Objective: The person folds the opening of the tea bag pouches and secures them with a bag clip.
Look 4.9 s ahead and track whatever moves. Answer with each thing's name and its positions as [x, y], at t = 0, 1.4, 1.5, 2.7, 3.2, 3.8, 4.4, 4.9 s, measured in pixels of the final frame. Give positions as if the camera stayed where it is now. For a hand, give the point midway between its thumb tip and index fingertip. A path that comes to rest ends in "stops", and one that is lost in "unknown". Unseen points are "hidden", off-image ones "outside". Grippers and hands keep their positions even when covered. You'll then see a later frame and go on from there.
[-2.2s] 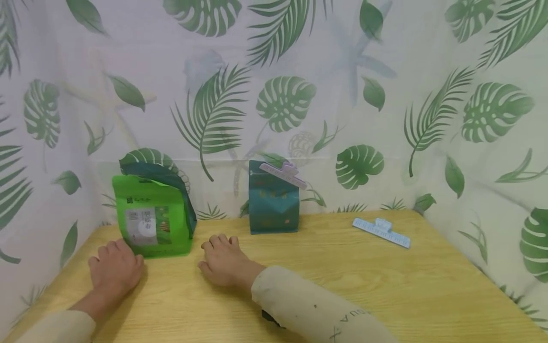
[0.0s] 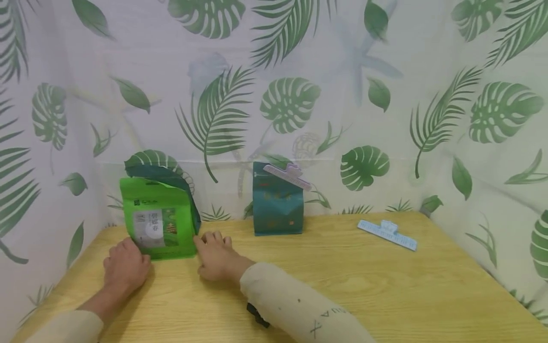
bright green tea pouch: [159, 219] [180, 222] [184, 222] [205, 223] [214, 221] [225, 219] [235, 221] [241, 219]
left hand: [159, 245] [177, 244] [182, 245] [206, 239] [214, 239] [221, 240] [231, 240] [237, 242]
right hand: [212, 243] [229, 242] [233, 240] [249, 240] [257, 239] [268, 240] [276, 240] [282, 242]

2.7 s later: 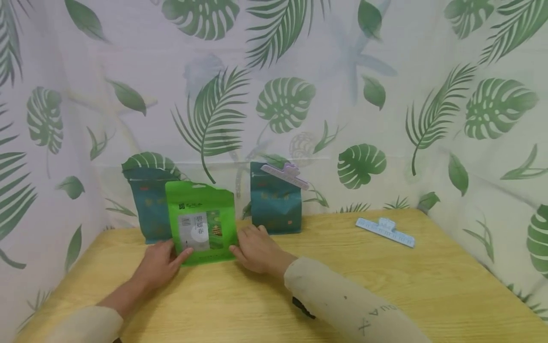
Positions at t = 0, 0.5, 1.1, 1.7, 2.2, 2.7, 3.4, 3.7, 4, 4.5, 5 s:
bright green tea pouch: [203, 224] [212, 222] [223, 220] [233, 221] [239, 219] [254, 219] [266, 218] stops
left hand: [205, 240] [213, 240] [220, 241] [230, 241] [235, 242] [244, 244] [254, 245] [254, 246] [254, 245] [254, 247] [252, 232]
right hand: [248, 240] [256, 239] [266, 240] [275, 240] [281, 242] [292, 241] [303, 243] [303, 242] [305, 242] [304, 242] [302, 233]

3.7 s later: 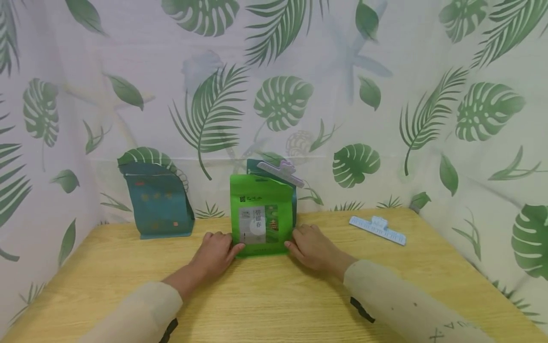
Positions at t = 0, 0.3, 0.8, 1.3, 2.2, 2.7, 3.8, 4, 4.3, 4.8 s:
left hand: [250, 242] [249, 242] [250, 243] [248, 229] [253, 180] [269, 181] [271, 185] stops
right hand: [298, 239] [300, 238] [298, 239] [297, 230] [301, 195] [302, 196] [290, 197] [290, 197] [305, 196] [344, 194]

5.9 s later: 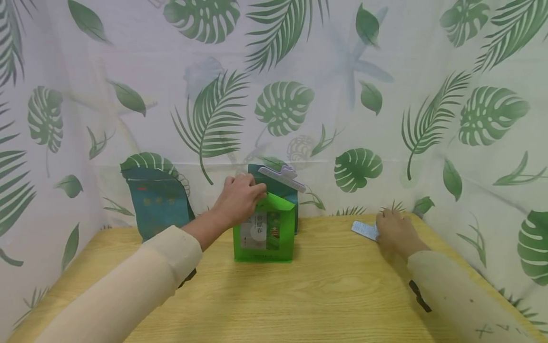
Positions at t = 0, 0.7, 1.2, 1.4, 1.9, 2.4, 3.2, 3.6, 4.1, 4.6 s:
light blue bag clip: [377, 233] [368, 235] [358, 225] [347, 220] [330, 210] [321, 206] [307, 204] [291, 203] [282, 199] [279, 195]
right hand: [379, 226] [367, 221] [356, 216] [346, 210] [330, 201] [326, 201] [315, 199] [302, 198] [290, 192] [289, 190]

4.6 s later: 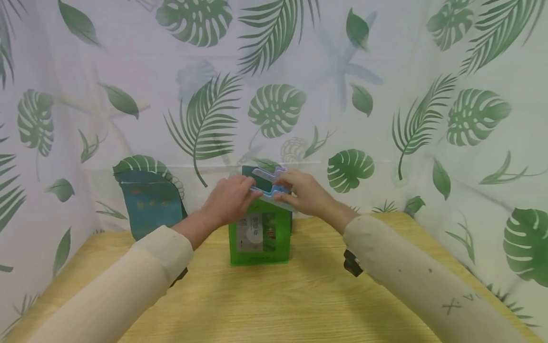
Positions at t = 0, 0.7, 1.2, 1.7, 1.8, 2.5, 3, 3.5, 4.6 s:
bright green tea pouch: [259, 226] [259, 225] [259, 225] [259, 224] [260, 224] [265, 221] [268, 218] stops
light blue bag clip: [273, 196] [273, 197] [273, 197] [273, 196] [273, 196] [280, 194] stops
left hand: [266, 191] [238, 207] [244, 236] [245, 248] [246, 248] [250, 245] [254, 241] [254, 241] [229, 247]
right hand: [283, 191] [303, 213] [296, 234] [296, 241] [296, 241] [301, 239] [303, 236] [304, 238] [299, 237]

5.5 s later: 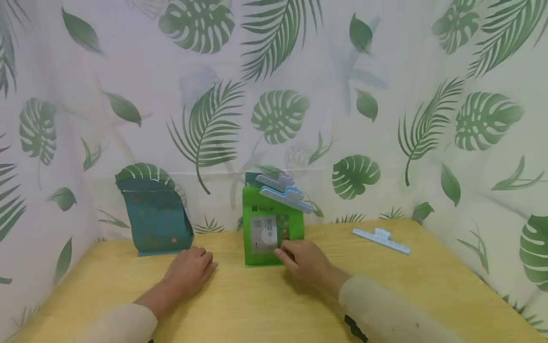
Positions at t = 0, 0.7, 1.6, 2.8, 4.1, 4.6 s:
dark teal tea pouch: [157, 216] [157, 216] [157, 216] [161, 222] [172, 237] [175, 240]
left hand: [226, 253] [205, 251] [163, 236] [159, 242] [168, 252] [170, 256]
right hand: [289, 245] [261, 253] [238, 251] [229, 259] [225, 254] [223, 260]

